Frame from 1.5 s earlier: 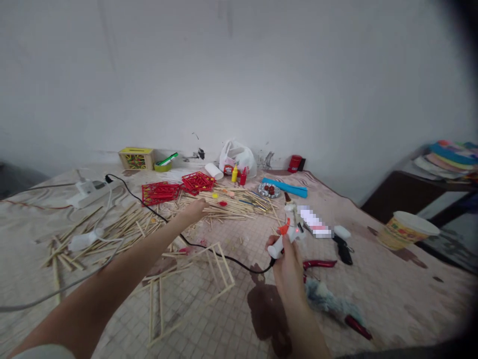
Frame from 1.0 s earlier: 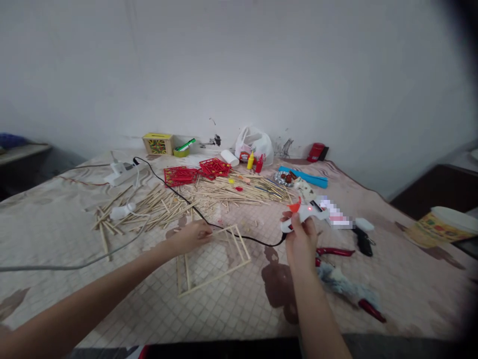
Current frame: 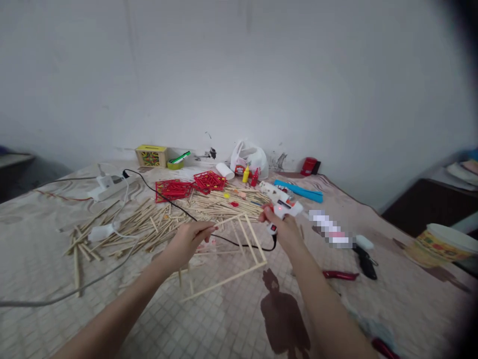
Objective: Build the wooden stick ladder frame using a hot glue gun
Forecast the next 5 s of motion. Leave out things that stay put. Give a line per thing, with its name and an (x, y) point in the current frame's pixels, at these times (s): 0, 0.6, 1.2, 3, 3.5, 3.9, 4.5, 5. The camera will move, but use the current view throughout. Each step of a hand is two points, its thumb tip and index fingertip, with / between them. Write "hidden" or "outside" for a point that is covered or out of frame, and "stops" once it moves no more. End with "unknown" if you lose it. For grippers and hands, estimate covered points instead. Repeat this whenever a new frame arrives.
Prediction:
white hot glue gun with orange trigger: (281, 206) (266, 222) (279, 218) (263, 240) (275, 218) (277, 216) (287, 210) (282, 214)
rectangular wooden stick frame: (222, 255) (219, 250) (225, 237) (204, 232) (210, 253) (204, 287) stops
left hand: (213, 228)/(205, 243) (206, 231)/(209, 228) (190, 227)/(196, 235) (173, 219)/(175, 231) (186, 231)/(182, 247) unknown
right hand: (266, 208)/(266, 209) (245, 235)/(252, 227) (258, 227)/(263, 221) (257, 237)/(253, 230) (262, 223)/(261, 222) (264, 221)/(263, 220) (276, 213)/(273, 209) (273, 221)/(272, 219)

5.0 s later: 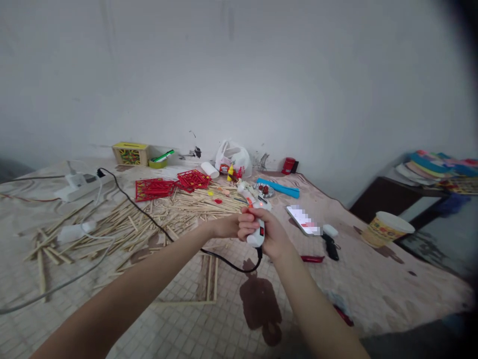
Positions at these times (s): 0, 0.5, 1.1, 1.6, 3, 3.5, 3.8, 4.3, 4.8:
white hot glue gun with orange trigger: (255, 204) (257, 207) (256, 206) (258, 209) (260, 216) (242, 216) (227, 210) (228, 215) (226, 216)
left hand: (253, 223)/(258, 222) (251, 229)/(255, 218) (249, 223)/(252, 217) (242, 221)/(241, 222) (228, 227)/(227, 232) (245, 243)/(244, 247) (228, 231)/(232, 235) (226, 245)/(227, 248) (224, 244)/(226, 237)
right hand: (248, 212)/(247, 209) (254, 215)/(253, 213) (253, 217)/(252, 216) (255, 218)/(254, 217) (244, 222)/(240, 222) (238, 224)/(229, 224) (267, 223)/(258, 229) (234, 231)/(232, 220) (236, 229)/(234, 229)

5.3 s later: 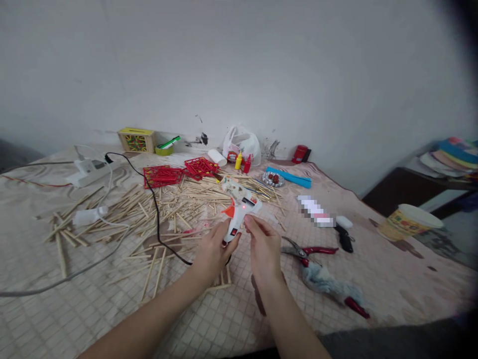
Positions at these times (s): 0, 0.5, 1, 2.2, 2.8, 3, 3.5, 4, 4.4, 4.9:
white hot glue gun with orange trigger: (240, 206) (234, 199) (232, 197) (244, 211) (235, 203) (236, 204) (236, 213) (221, 228) (215, 229) (266, 196)
left hand: (237, 236)/(236, 223) (232, 229)/(232, 227) (231, 228)/(228, 235) (239, 240)/(237, 227) (231, 235)/(231, 226) (232, 236)/(234, 226) (236, 242)/(242, 226) unknown
right hand: (246, 218)/(246, 217) (295, 228)/(292, 241) (292, 214)/(295, 225) (252, 225)/(248, 230) (270, 217)/(269, 221) (259, 222)/(256, 228) (232, 236)/(227, 225) (243, 240)/(240, 222) (242, 239)/(235, 222) (261, 213)/(260, 204)

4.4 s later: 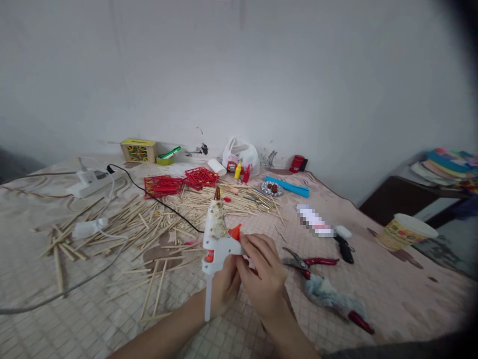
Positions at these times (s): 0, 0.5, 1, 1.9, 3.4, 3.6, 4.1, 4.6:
white hot glue gun with orange trigger: (218, 241) (267, 208) (275, 196) (280, 207) (281, 207) (282, 207) (272, 210) (268, 213)
rectangular wooden stick frame: (190, 281) (190, 281) (190, 281) (206, 275) (233, 217) (233, 214) (221, 246) (216, 252)
left hand: (241, 267)/(248, 262) (254, 269)/(265, 253) (164, 285)/(163, 292) (178, 260)/(175, 263) (190, 212)/(209, 210) (205, 225)/(218, 217) (194, 212)/(200, 208) (210, 235)/(209, 247)
right hand: (245, 252)/(239, 235) (262, 225)/(261, 215) (266, 201)/(270, 204) (276, 207)/(270, 210) (265, 212)/(267, 211) (265, 212)/(267, 211) (257, 221)/(256, 216) (255, 219)/(254, 218)

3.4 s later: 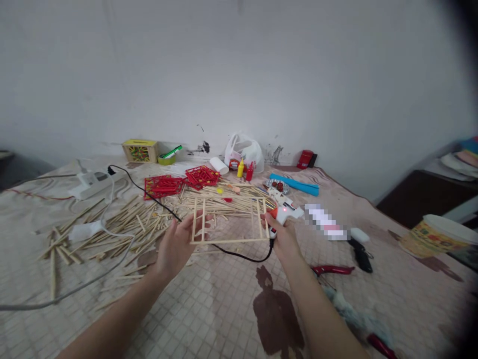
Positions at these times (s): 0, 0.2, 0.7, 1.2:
white hot glue gun with orange trigger: (285, 209) (286, 209) (274, 212) (269, 216)
rectangular wooden stick frame: (230, 220) (231, 217) (217, 252) (207, 260)
left hand: (180, 216)/(203, 213) (196, 230)/(212, 220) (184, 217)/(193, 211) (203, 241)/(201, 255)
right hand: (266, 215)/(268, 213) (266, 215)/(269, 213) (256, 225)/(256, 218) (254, 222)/(253, 221)

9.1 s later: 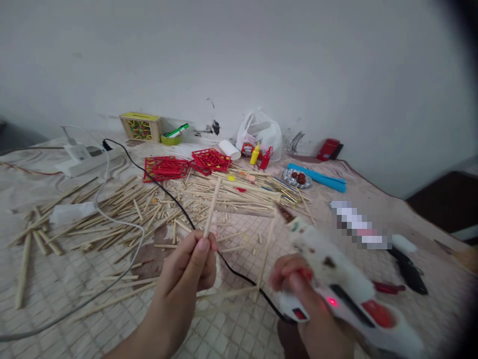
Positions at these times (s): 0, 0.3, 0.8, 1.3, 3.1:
white hot glue gun with orange trigger: hidden (337, 233) (308, 231) (314, 236) hidden
rectangular wooden stick frame: (232, 250) (234, 249) (234, 247) (234, 242) (216, 235)
left hand: (210, 238)/(215, 257) (208, 228)/(209, 244) (209, 228)/(210, 245) (204, 234)/(211, 246) (187, 226)/(194, 236)

